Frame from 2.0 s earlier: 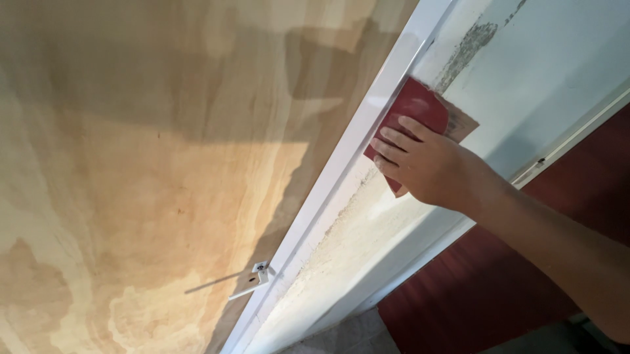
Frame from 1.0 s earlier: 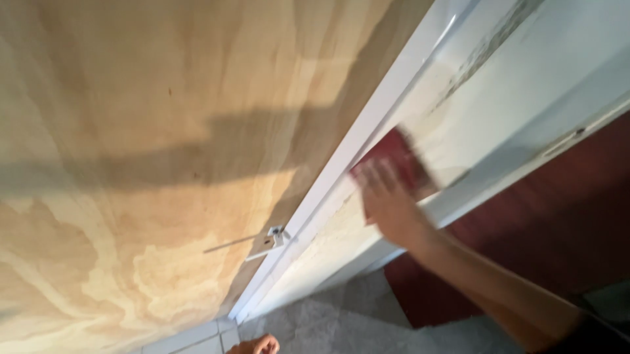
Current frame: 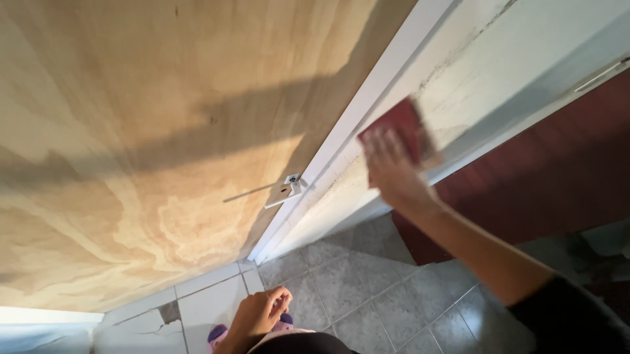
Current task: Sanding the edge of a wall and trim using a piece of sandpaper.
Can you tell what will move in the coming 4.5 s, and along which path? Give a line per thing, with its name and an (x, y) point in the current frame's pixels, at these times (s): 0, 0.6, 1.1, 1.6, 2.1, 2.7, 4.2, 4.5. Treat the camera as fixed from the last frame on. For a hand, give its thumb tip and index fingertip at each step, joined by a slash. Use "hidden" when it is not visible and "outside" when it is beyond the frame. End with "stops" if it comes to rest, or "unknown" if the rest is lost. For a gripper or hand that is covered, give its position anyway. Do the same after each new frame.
dark red folded sandpaper: (399, 138) (384, 155) (349, 175) (338, 188) (335, 235) (394, 232) (334, 236) (358, 245)
left hand: (288, 299)/(286, 301) (277, 304)/(274, 304) (276, 309)/(274, 307) (274, 312)/(273, 311) (286, 278)/(286, 257) (361, 205)/(341, 169) (323, 196)/(330, 166) (342, 172)/(358, 143)
right hand: (379, 178)/(370, 146) (354, 194)/(346, 160) (336, 207)/(333, 175) (330, 221)/(325, 195) (322, 255)/(307, 239) (387, 239)/(383, 221) (314, 272)/(310, 246) (344, 257)/(337, 240)

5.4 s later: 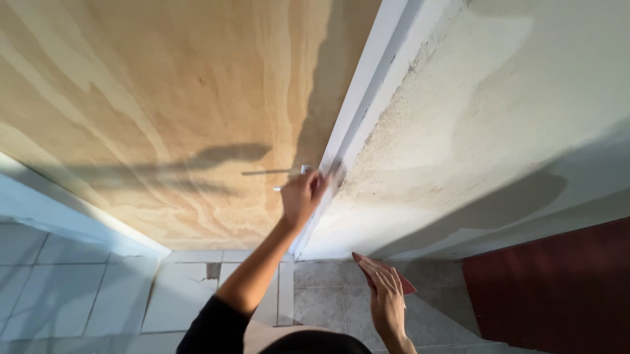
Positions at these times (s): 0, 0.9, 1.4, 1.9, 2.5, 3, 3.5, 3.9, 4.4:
dark red folded sandpaper: (384, 274) (391, 283) (384, 280) (384, 281) (376, 292) (343, 283) (325, 276) (294, 245) (283, 225)
left hand: (328, 178)/(318, 184) (328, 191)/(319, 202) (339, 170)/(327, 174) (332, 179)/(325, 182) (315, 220)/(316, 216) (336, 284)/(343, 276) (316, 277)/(314, 261) (286, 254)/(290, 249) (286, 239)/(284, 218)
right hand: (370, 277)/(364, 262) (378, 283)/(368, 268) (373, 285)/(363, 265) (374, 285)/(362, 265) (368, 299)/(359, 279) (354, 273)/(356, 263) (339, 265)/(347, 242) (314, 232)/(308, 224) (320, 230)/(312, 230)

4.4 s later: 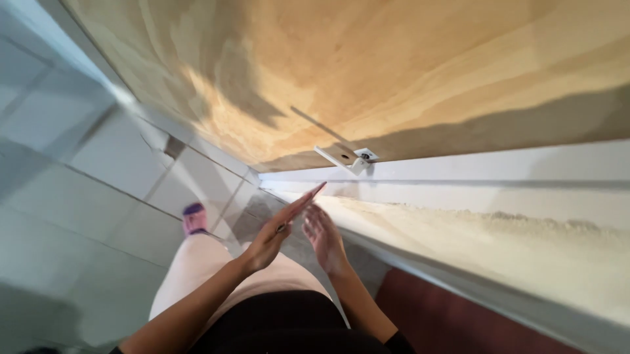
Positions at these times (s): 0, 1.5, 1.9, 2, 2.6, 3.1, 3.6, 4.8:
dark red folded sandpaper: (300, 205) (347, 203) (344, 203) (326, 204) (336, 206) (333, 208) (293, 207) (297, 203)
left hand: (295, 225)/(306, 196) (361, 247)/(362, 198) (352, 238)/(351, 197) (340, 232)/(338, 192) (346, 242)/(349, 203) (347, 244)/(344, 204) (303, 222)/(300, 196) (306, 223)/(305, 193)
right hand: (324, 215)/(315, 206) (330, 240)/(326, 239) (326, 241)/(323, 242) (334, 240)/(321, 240) (324, 250)/(321, 251) (324, 253)/(321, 255) stops

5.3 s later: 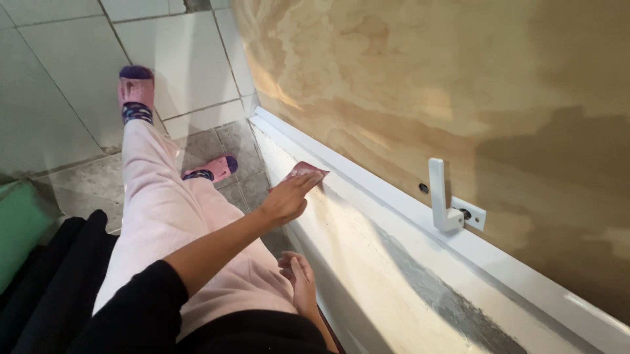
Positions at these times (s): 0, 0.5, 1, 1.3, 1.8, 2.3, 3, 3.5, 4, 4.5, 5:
dark red folded sandpaper: (303, 177) (314, 180) (304, 174) (312, 178) (327, 191) (329, 193) (317, 184) (338, 205) (328, 196) (267, 161) (315, 247)
left hand: (300, 198)/(321, 172) (307, 202)/(332, 179) (298, 193)/(322, 168) (304, 205)/(331, 184) (316, 220)/(349, 196) (317, 219)/(348, 192) (316, 208)/(333, 182) (329, 236)/(362, 205) (324, 226)/(345, 195) (268, 178)/(275, 154) (312, 253)/(319, 244)
right hand: (295, 259)/(285, 254) (295, 256)/(286, 252) (295, 257)/(285, 253) (292, 257)/(282, 253) (292, 258)/(283, 255) (289, 257)/(280, 254) (291, 257)/(281, 255) (292, 261)/(287, 255) (291, 261)/(282, 263) (293, 258)/(287, 249) (310, 250)/(314, 246)

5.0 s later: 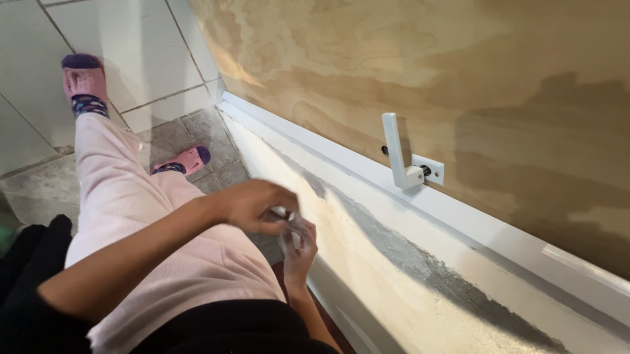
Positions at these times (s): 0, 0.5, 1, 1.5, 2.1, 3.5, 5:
dark red folded sandpaper: (286, 224) (271, 227) (273, 224) (258, 222) (263, 226) (264, 225) (282, 240)
left hand: (280, 228)/(287, 218) (371, 188)/(344, 171) (351, 178)/(333, 164) (299, 141)/(293, 125) (344, 171)/(330, 156) (308, 153)/(293, 141) (261, 259)/(275, 228)
right hand: (284, 230)/(287, 225) (277, 236)/(278, 236) (280, 237)/(286, 225) (275, 240)/(277, 236) (274, 240)/(276, 232) (280, 240)/(281, 235) (302, 240)/(299, 230)

